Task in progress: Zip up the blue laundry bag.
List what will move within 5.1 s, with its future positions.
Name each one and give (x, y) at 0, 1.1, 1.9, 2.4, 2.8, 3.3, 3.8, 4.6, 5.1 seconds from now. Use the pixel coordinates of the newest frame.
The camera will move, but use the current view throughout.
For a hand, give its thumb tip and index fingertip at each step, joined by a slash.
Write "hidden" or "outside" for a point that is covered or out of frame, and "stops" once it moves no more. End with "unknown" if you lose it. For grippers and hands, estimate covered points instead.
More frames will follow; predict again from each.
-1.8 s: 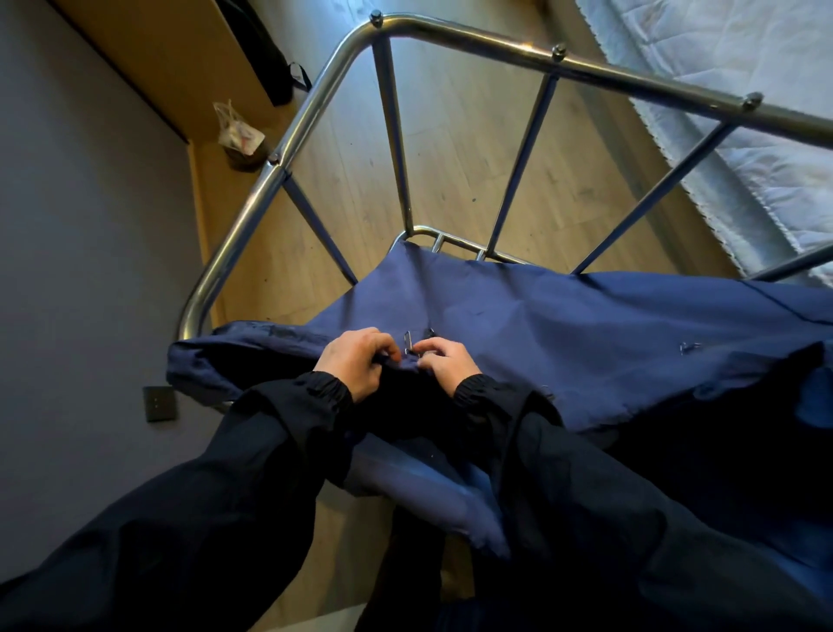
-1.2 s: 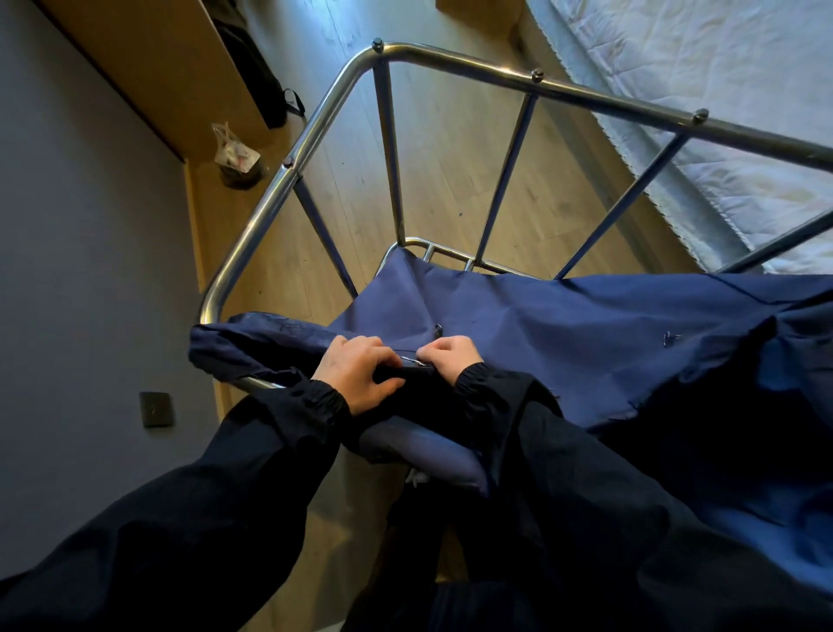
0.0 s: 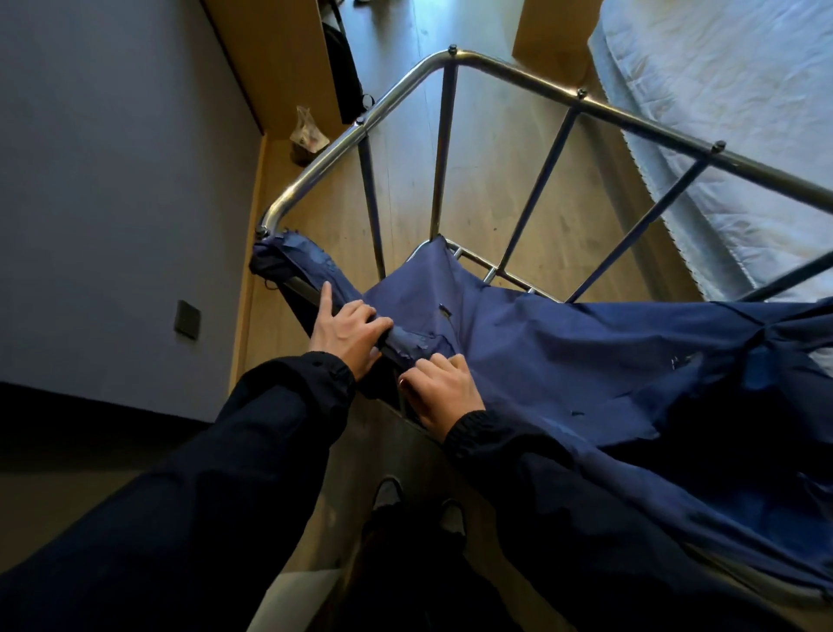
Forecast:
blue fabric laundry bag: (527, 371) (519, 346) (469, 382) (463, 379) (491, 386) (482, 398) (476, 398) (486, 454) (487, 475)
left hand: (378, 343)/(390, 312) (391, 307)/(413, 265) (417, 299)/(414, 281) (407, 302)/(413, 285) (441, 334)/(450, 298) (454, 337)/(454, 303) (469, 329)/(465, 305) (472, 380)/(467, 386) (486, 415)/(479, 403)
right hand: (412, 395)/(410, 390) (446, 339)/(433, 320) (436, 314)/(428, 309) (444, 348)/(444, 334) (467, 338)/(465, 325) (464, 335)/(464, 323) (476, 310)/(479, 304) (475, 399)/(482, 385) (483, 448)/(490, 428)

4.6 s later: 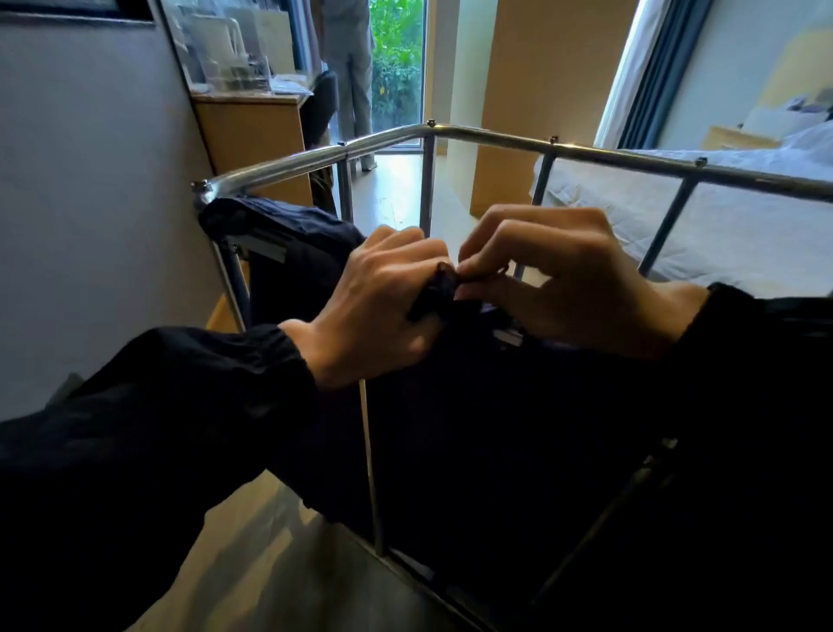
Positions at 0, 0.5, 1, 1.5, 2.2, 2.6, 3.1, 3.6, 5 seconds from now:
blue fabric laundry bag: (488, 430) (497, 486) (492, 483) (492, 504) (507, 516) (519, 526) (523, 533) (507, 493) (445, 450)
left hand: (449, 291)/(441, 297) (479, 349)/(463, 313) (454, 345)/(479, 279) (446, 332)/(476, 305) (446, 347)/(474, 317) (473, 362)/(490, 333) (519, 360)/(537, 320) (439, 305)/(439, 288) (333, 318)/(342, 315)
right hand: (453, 279)/(464, 268) (478, 358)/(487, 336) (490, 353)/(478, 354) (474, 393)/(467, 366) (522, 373)/(489, 327) (564, 419)/(507, 361) (582, 429)/(573, 391) (427, 318)/(423, 301) (291, 265)/(310, 247)

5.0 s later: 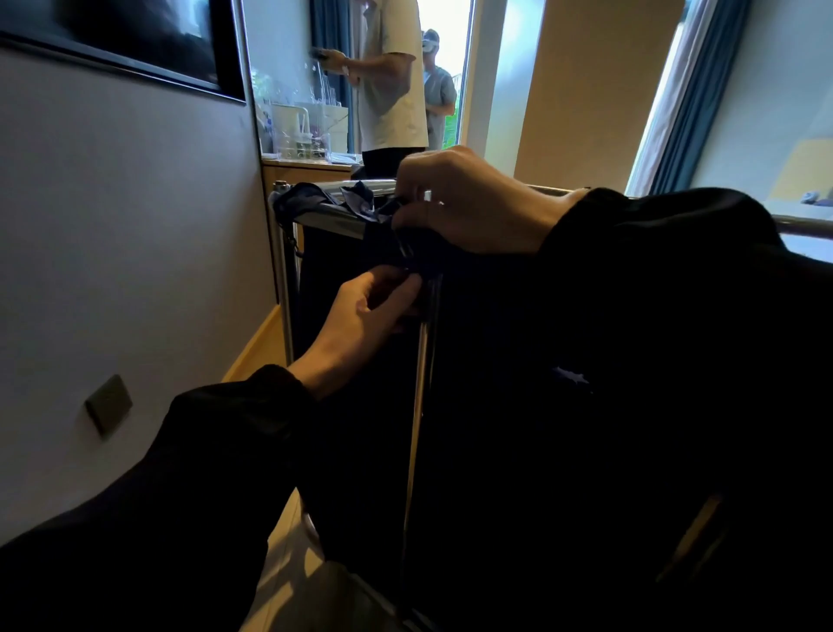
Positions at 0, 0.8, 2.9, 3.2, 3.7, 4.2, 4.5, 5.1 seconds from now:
blue fabric laundry bag: (521, 417) (498, 418) (485, 415) (482, 422) (485, 418) (484, 407) (488, 408) (477, 394)
left hand: (415, 277)/(423, 277) (367, 281)/(379, 303) (384, 299)/(404, 315) (391, 298)/(400, 304) (400, 287)/(397, 297) (403, 297)/(395, 295) (404, 294)/(394, 291) (399, 281)/(387, 287)
right hand: (389, 215)/(405, 205) (373, 283)/(380, 277) (380, 306)/(375, 296) (372, 281)/(360, 268) (381, 247)/(377, 249) (398, 254)/(388, 257) (396, 246)/(382, 250) (389, 257)/(375, 253)

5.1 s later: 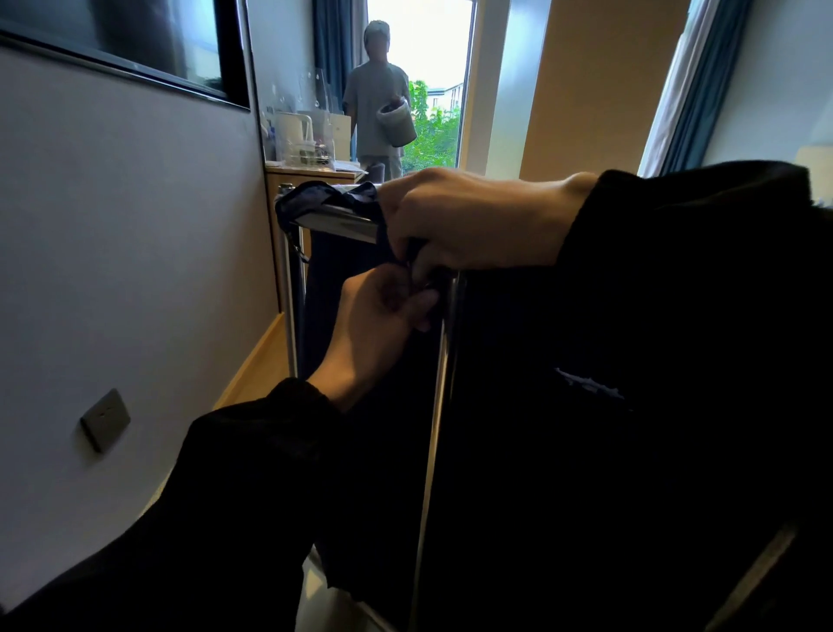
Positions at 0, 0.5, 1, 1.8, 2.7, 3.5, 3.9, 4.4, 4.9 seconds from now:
blue fabric laundry bag: (534, 424) (541, 425) (538, 427) (546, 434) (785, 309) (785, 309) (776, 430) (817, 378) (830, 329)
left hand: (432, 293)/(420, 300) (445, 298)/(431, 290) (440, 297)/(430, 311) (423, 260)/(410, 296) (585, 165)/(577, 172) (734, 335)/(728, 344) (739, 502)/(709, 488) (686, 421)/(686, 412) (711, 330)/(695, 347)
right hand: (425, 267)/(409, 263) (425, 270)/(415, 262) (410, 281)/(415, 255) (400, 223)/(402, 235) (665, 207)/(634, 216) outside outside/(774, 548) (800, 432)/(782, 438) (811, 478)/(800, 390)

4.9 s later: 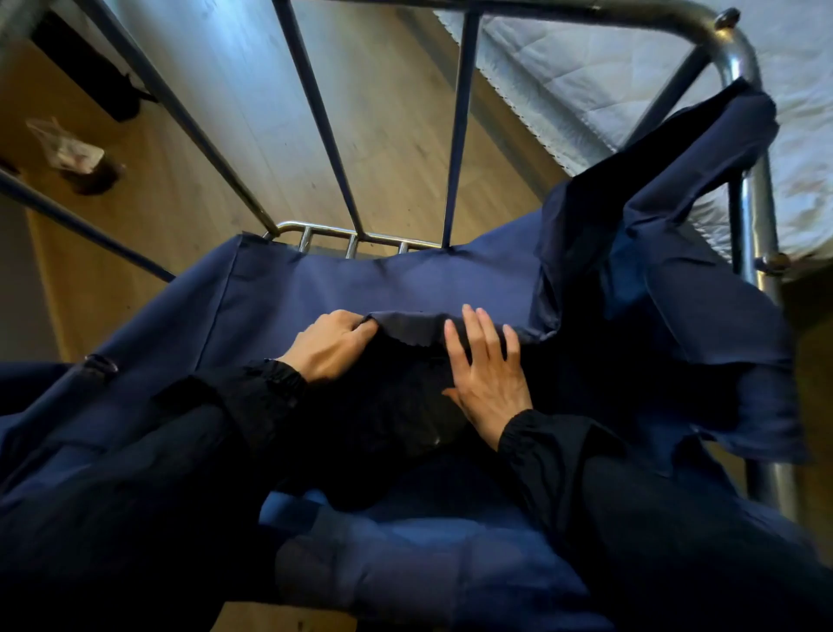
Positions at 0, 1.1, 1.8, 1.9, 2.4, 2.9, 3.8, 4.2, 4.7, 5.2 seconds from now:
blue fabric laundry bag: (423, 365) (439, 379) (372, 454) (371, 463) outside outside outside outside outside outside
left hand: (375, 317)/(359, 350) (441, 367)/(429, 364) (381, 522)/(362, 437) (374, 540)/(339, 429) (364, 543)/(305, 431) (378, 571)/(371, 485) (344, 565)/(312, 562) (355, 598)/(333, 501) (294, 602)/(314, 556) (270, 589)/(270, 593)
right hand: (456, 388)/(458, 325) (461, 338)/(482, 361) (442, 392)/(427, 386) (446, 384)/(433, 376) outside/(424, 600) (405, 586)/(395, 558) (384, 564)/(367, 532) (353, 604)/(330, 570) outside/(309, 622) outside/(265, 607)

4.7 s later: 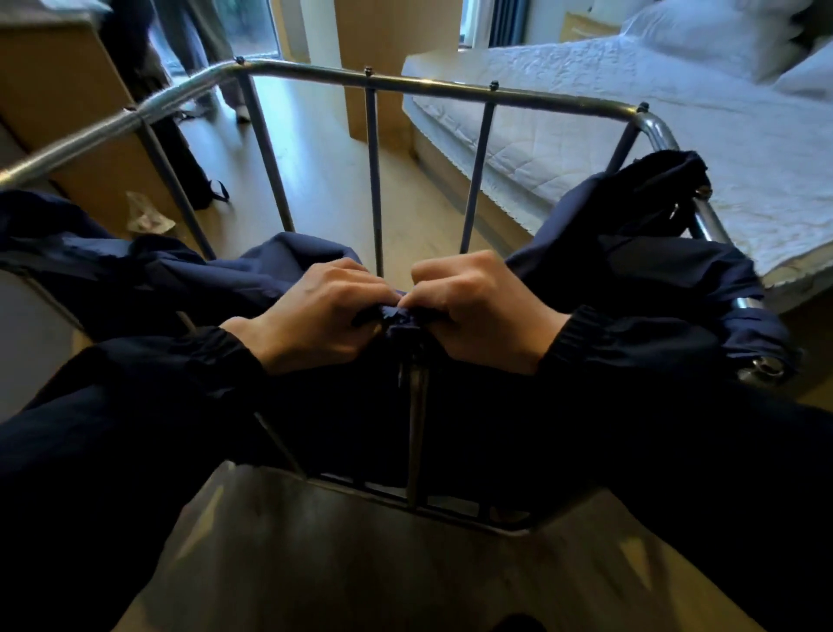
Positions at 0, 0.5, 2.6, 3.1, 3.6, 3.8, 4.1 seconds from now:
blue fabric laundry bag: (391, 365) (378, 416) (388, 444) (389, 456) (383, 459) stops
left hand: (391, 310)/(400, 305) (369, 309)/(367, 316) (385, 375)/(384, 373) (388, 378)/(386, 387) (383, 373)/(388, 378) (396, 389)/(393, 385) (405, 384)/(395, 377)
right hand: (392, 300)/(405, 313) (389, 322)/(365, 317) unknown

